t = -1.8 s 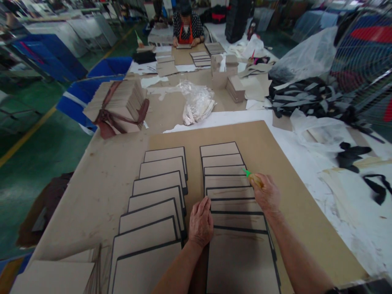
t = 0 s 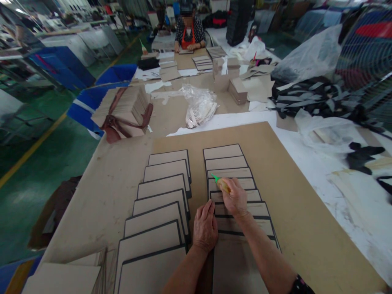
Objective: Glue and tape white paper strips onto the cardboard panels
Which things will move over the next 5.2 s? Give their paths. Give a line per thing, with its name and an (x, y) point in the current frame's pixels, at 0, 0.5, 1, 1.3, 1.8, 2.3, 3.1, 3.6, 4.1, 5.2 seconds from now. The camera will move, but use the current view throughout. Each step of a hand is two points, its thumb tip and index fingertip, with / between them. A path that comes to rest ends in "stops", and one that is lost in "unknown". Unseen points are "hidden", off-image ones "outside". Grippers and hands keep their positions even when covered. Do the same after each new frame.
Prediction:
glue bottle with green nozzle: (224, 186) (251, 169) (243, 169) (226, 171) (242, 170) (228, 172) (246, 153) (234, 154) (218, 157) hidden
right hand: (224, 185)/(223, 180) (250, 168)/(250, 164) (241, 168)/(241, 165) (225, 170)/(224, 167) (240, 169)/(240, 166) (227, 171)/(227, 168) (244, 153)/(244, 150) (233, 154)/(232, 151) (217, 156)/(216, 154) unknown

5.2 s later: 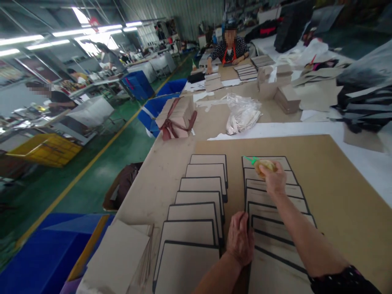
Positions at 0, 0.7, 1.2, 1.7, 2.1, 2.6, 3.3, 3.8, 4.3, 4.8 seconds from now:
glue bottle with green nozzle: hidden outside outside outside outside outside outside outside (205, 263) (178, 259)
left hand: (248, 230)/(247, 214) outside/(176, 284) outside/(177, 277) outside/(177, 278) outside/(178, 278) outside/(178, 280) outside/(176, 287) stops

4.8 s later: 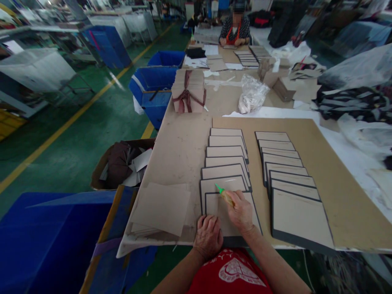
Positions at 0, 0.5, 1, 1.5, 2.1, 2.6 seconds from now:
glue bottle with green nozzle: (228, 197) (239, 195) (229, 198) (251, 180) (236, 181) (220, 182)
right hand: (229, 198)/(225, 192) (239, 195)/(237, 190) (229, 198)/(227, 192) (250, 179)/(252, 176) (234, 181)/(233, 177) (219, 182)/(217, 178)

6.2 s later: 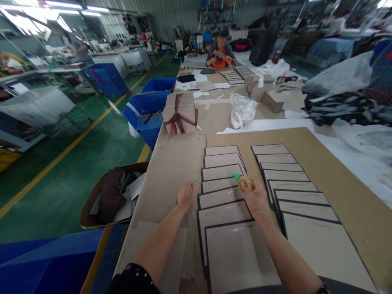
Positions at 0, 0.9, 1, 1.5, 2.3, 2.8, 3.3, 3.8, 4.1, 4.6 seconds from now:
glue bottle with green nozzle: (246, 183) (243, 176) (237, 177) (235, 177) (221, 180) (226, 175) (244, 162) (231, 164) (217, 166) (234, 163)
right hand: (245, 181)/(246, 177) (240, 176)/(240, 173) (235, 176)/(234, 173) (233, 177)/(232, 174) (221, 178)/(219, 175) (225, 174)/(225, 171) (242, 161)/(243, 159) (230, 163)/(229, 161) (217, 165)/(215, 162) (233, 162)/(232, 160)

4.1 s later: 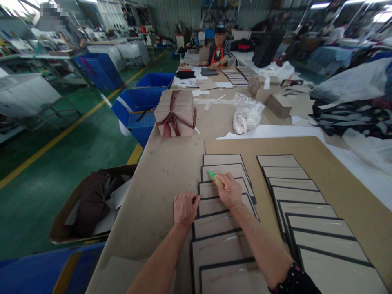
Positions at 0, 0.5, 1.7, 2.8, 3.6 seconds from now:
glue bottle with green nozzle: (219, 181) (239, 179) (248, 165) (225, 166) (221, 166)
right hand: (219, 181)/(216, 177) (238, 178)/(237, 174) (246, 164)/(247, 162) (226, 166)/(225, 163) (220, 166)/(219, 163)

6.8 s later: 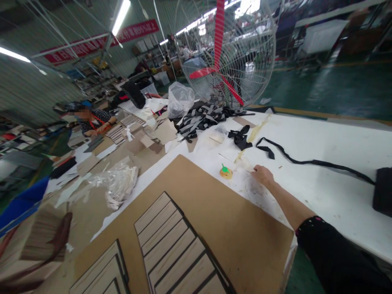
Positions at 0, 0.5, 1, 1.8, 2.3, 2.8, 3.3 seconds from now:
bunch of white paper strips: (247, 167) (261, 167) (226, 250) outside outside outside outside
right hand: (254, 173)/(253, 172) (261, 162)/(262, 163) (223, 253)/(228, 267) outside outside outside outside

